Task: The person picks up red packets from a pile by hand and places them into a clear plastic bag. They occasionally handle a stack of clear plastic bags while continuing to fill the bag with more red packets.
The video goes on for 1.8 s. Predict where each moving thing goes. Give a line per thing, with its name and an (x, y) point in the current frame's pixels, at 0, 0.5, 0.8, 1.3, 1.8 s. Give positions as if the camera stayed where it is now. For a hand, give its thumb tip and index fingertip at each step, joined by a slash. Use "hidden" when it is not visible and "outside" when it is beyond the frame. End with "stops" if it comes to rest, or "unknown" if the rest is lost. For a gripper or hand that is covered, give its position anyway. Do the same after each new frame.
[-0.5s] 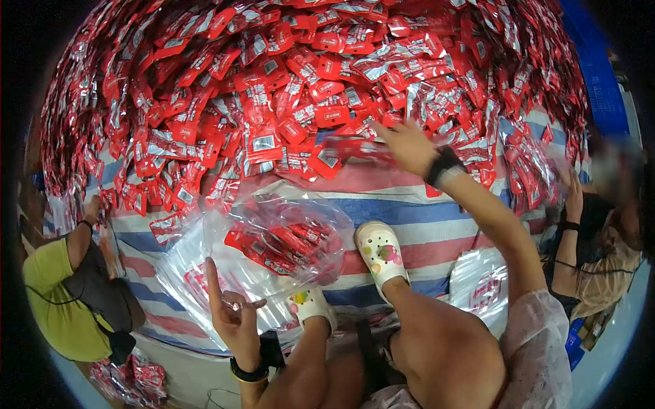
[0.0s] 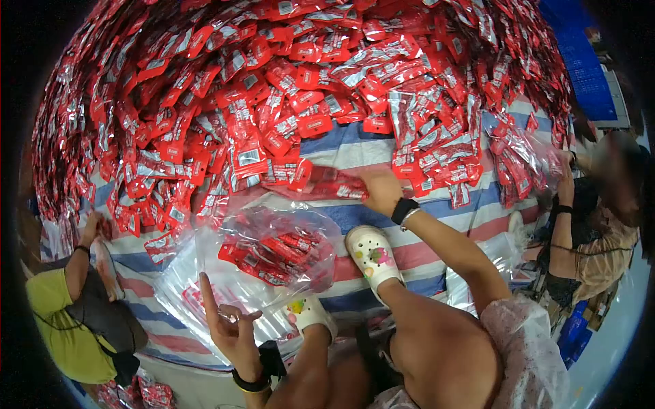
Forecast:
clear plastic bag with red packets: (268, 253) (277, 249) (282, 248) (280, 250) (286, 233)
bunch of red packets: (325, 183) (330, 164) (415, 158) (430, 183) (339, 258)
left hand: (245, 317)/(203, 282) (251, 317)/(205, 280) (255, 318)/(210, 280) (258, 310)/(212, 278) (313, 310)/(269, 258)
right hand: (366, 193)/(363, 172) (363, 170)/(361, 151) (441, 176)/(428, 140) (451, 184)/(444, 166) (376, 266)/(360, 221)

